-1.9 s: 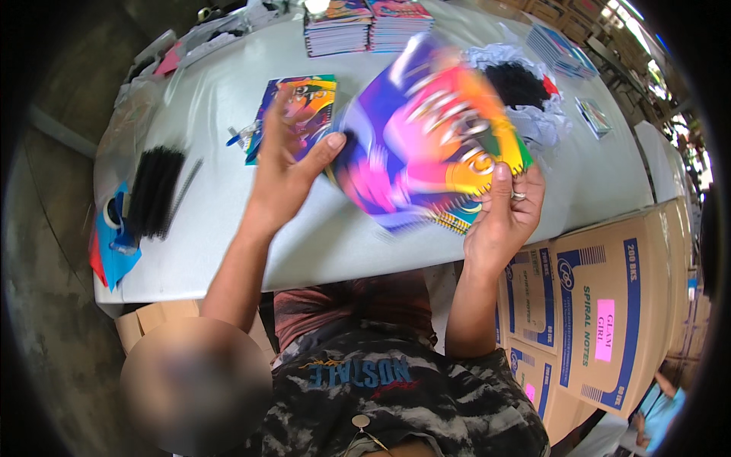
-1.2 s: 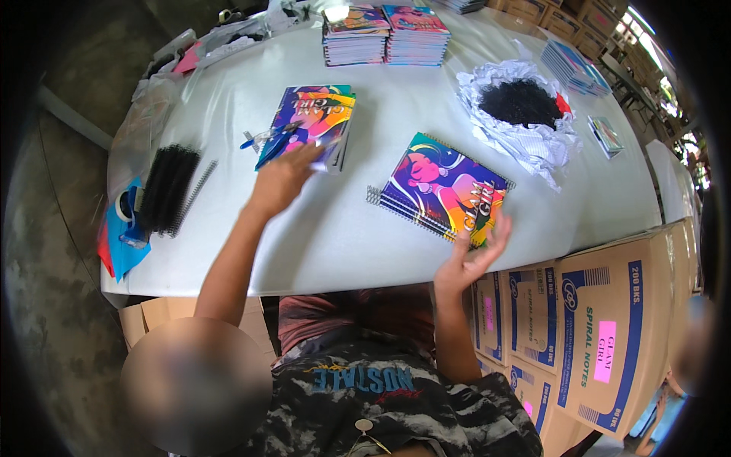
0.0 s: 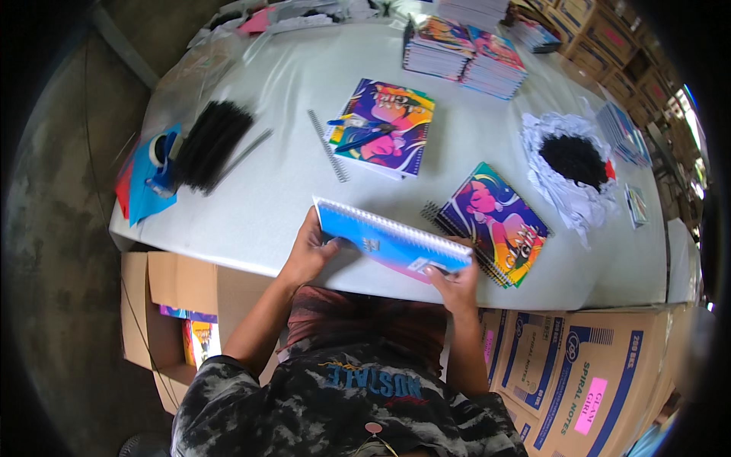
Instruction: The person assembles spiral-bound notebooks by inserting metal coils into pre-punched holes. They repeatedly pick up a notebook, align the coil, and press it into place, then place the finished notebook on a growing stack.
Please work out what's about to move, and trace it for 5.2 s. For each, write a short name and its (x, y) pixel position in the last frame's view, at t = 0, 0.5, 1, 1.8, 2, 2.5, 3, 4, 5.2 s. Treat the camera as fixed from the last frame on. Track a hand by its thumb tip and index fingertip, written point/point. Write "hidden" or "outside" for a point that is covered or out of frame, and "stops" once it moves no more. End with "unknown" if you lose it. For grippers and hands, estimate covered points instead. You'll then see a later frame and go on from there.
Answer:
colorful Glam Girl notebook: (391, 241) (397, 232) (399, 221) (395, 231) (392, 233) (369, 257) (362, 263) (351, 256) (414, 229)
black spiral coil: hidden hidden (330, 183) (328, 184) (317, 187) (292, 201) (271, 208) (293, 228) (422, 204)
left hand: (341, 244)/(347, 215) (255, 148)/(247, 148) (327, 181)/(326, 193) (332, 181)/(329, 176) (320, 201)/(335, 173) (335, 260)/(299, 204) (337, 301)/(324, 241) (349, 304)/(355, 262) (380, 290)/(372, 225)
right hand: (427, 266)/(445, 246) (430, 254)/(428, 237) (437, 241)/(440, 220) (432, 250)/(430, 232) (426, 254)/(422, 234) (400, 275)/(400, 255) (378, 280)/(376, 262) (359, 277)/(355, 253) (359, 299)/(392, 227)

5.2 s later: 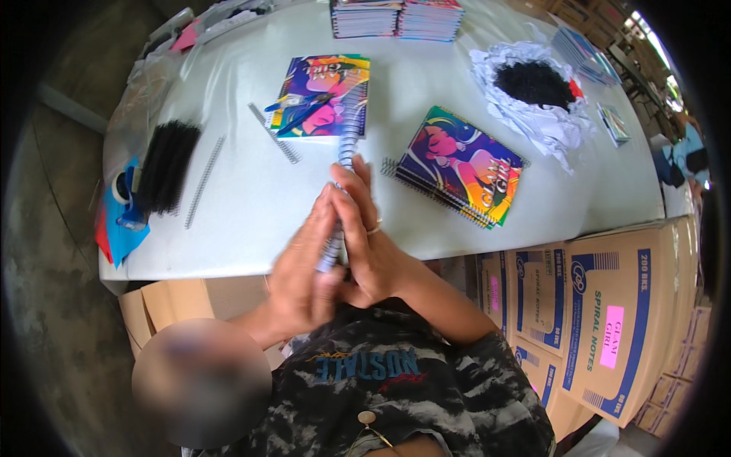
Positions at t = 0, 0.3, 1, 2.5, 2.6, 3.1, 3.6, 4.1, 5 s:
colorful Glam Girl notebook: (345, 189) (370, 252) (463, 164) (460, 159) stops
colorful Glam Girl notebook: (320, 96) (320, 96) (320, 96) (363, 200) (364, 206) (359, 188) (358, 185) (356, 194) (339, 237)
black spiral coil: (346, 160) (377, 202) (531, 143) (487, 130) stops
black spiral coil: (203, 182) (203, 182) (203, 182) (203, 182) (203, 182) (238, 185) (248, 179) (240, 169) (253, 201)
left hand: (333, 263)/(309, 198) (352, 204)/(360, 192) (435, 130)/(431, 112) (307, 212)/(313, 196) (294, 209)/(301, 191) (245, 167)/(260, 187) (258, 160)/(263, 191) (269, 194)/(271, 170) (313, 267)/(274, 225)
right hand: (318, 277)/(323, 194) (379, 215)/(383, 209) (569, 216)/(580, 195) (388, 215)/(393, 203) (384, 216)/(386, 206) (392, 196)/(386, 179) (391, 195)/(384, 178) (390, 205)/(378, 185) (354, 244)/(344, 227)

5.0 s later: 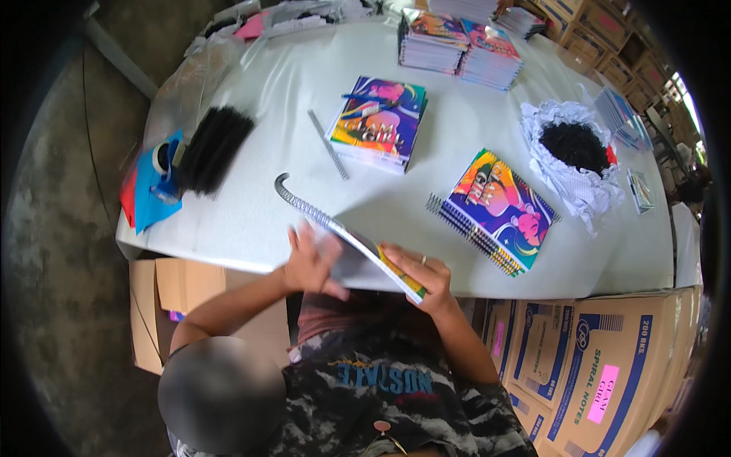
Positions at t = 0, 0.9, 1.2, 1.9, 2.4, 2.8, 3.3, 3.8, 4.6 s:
colorful Glam Girl notebook: (377, 258) (361, 236) (373, 249) (357, 231) (331, 220) (391, 268) (440, 232) (500, 208) (500, 208)
colorful Glam Girl notebook: (378, 119) (378, 119) (378, 119) (378, 119) (378, 119) (378, 119) (378, 119) (378, 119) (397, 162)
black spiral coil: (303, 206) (297, 232) (320, 200) (333, 209) (329, 208) (415, 216) hidden hidden hidden
left hand: (343, 281)/(321, 234) (352, 313)/(359, 254) (355, 241)/(317, 157) (367, 319)/(390, 280) (394, 307)/(380, 249) (371, 216)/(379, 208) (426, 187)/(419, 147) (433, 181)/(435, 162) (298, 187)/(266, 132)
right hand: (393, 268)/(389, 251) (376, 277)/(363, 261) (389, 256)/(383, 238) (380, 252)/(378, 225) (367, 262)/(370, 228) (411, 225)/(403, 207) (477, 215)/(507, 198) (509, 255)/(542, 257) (421, 196)/(423, 185)

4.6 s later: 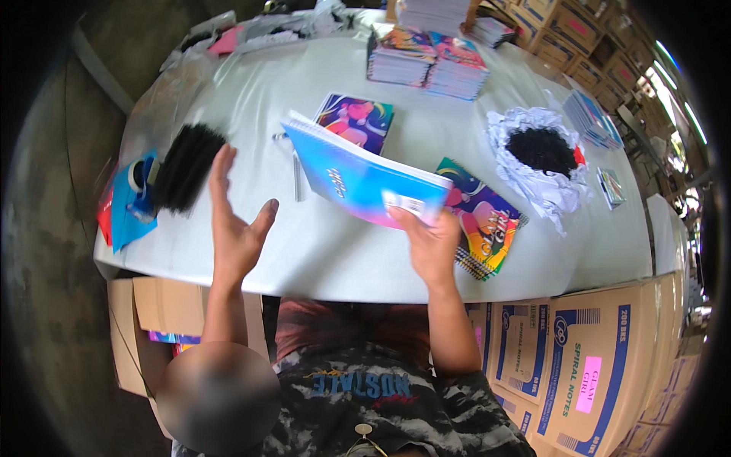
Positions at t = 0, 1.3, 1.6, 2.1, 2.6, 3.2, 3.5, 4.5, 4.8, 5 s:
colorful Glam Girl notebook: (365, 177) (369, 234) (369, 239) (367, 241) (368, 244) (369, 241) (366, 241) (343, 275) (346, 284) (351, 284)
black spiral coil: hidden (219, 189) (281, 214) (249, 246) (268, 221) (259, 237) (249, 253) (249, 232) (269, 239) (267, 236)
left hand: (270, 204)/(239, 151) (235, 163)/(237, 153) (282, 209)/(281, 224) (287, 204)/(279, 219) (287, 218)/(283, 218) (288, 195)/(287, 224) (287, 191)/(283, 214) (308, 274)/(261, 206) (316, 273)/(260, 209) (321, 316)/(306, 262)
right hand: (388, 209)/(390, 198) (400, 249)/(402, 228) (397, 253)/(395, 236) (399, 259)/(391, 244) (396, 257)/(392, 242) (397, 256)/(391, 239) (396, 259)/(390, 242) (369, 287)/(362, 270) (360, 294)/(355, 276) (361, 288)/(356, 269)

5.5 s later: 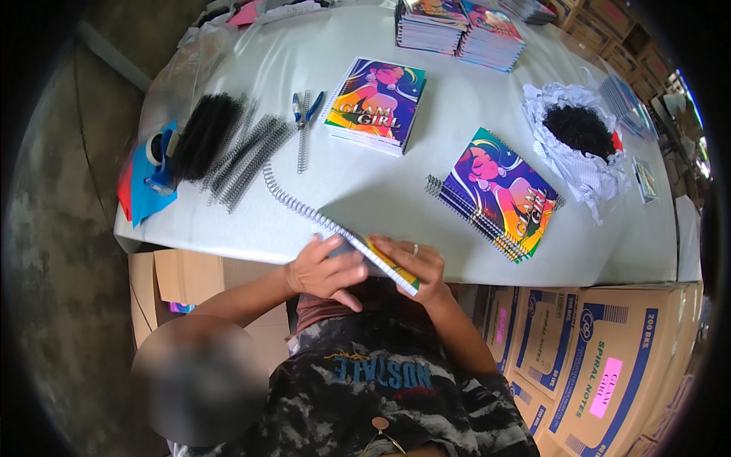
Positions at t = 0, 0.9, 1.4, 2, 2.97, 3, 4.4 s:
colorful Glam Girl notebook: (371, 256) (343, 215) (402, 201) (399, 254) (404, 263) (404, 259) (511, 189)
black spiral coil: (306, 210) (336, 215) (422, 180) (433, 234) (424, 234) (426, 231) (538, 169)
left hand: (349, 310)/(362, 270) (374, 302)/(377, 264) (380, 282)/(369, 213) (383, 222)/(384, 211) (399, 229)/(404, 221) (398, 227)/(402, 219) (468, 154)/(460, 159)
right hand: (384, 257)/(379, 236) (369, 259)/(365, 223) (345, 287)/(366, 211) (405, 231)/(409, 211) (410, 235)/(415, 218) (414, 231)/(420, 217) (534, 239)/(542, 232)

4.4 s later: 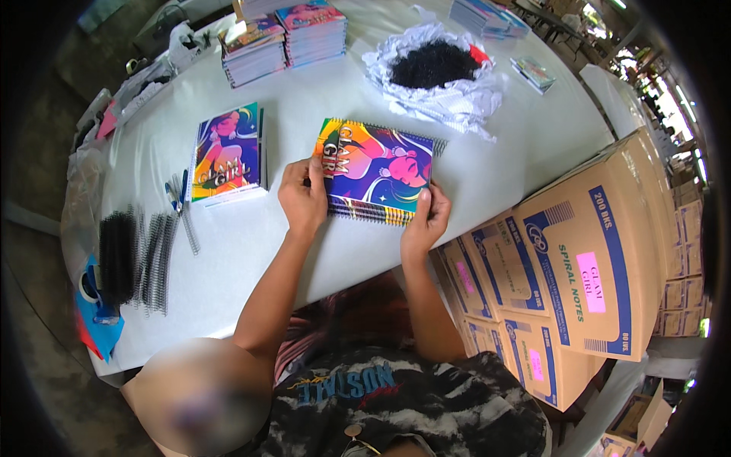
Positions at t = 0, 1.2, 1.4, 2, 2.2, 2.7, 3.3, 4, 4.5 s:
colorful Glam Girl notebook: (227, 152) (218, 141) (241, 186) (277, 244) (284, 244) (272, 254) (274, 251) (279, 244) (279, 245)
black spiral coil: hidden hidden hidden hidden hidden hidden (148, 260) (184, 302) (178, 261)
left hand: (316, 161)/(315, 168) (214, 213)/(207, 180) (253, 249)/(254, 231) (231, 274)/(215, 258) (243, 269)/(233, 257) (200, 261)/(195, 249) (152, 252)/(152, 238) (178, 239)/(196, 267) (194, 259)/(191, 251)
right hand: (425, 197)/(434, 185) (263, 253)/(253, 205) (286, 264)/(263, 222) (314, 249)/(312, 238) (304, 248)/(302, 237) (299, 256)/(285, 242) (297, 249)/(284, 231) (304, 246)/(286, 235) (304, 243)/(289, 231)

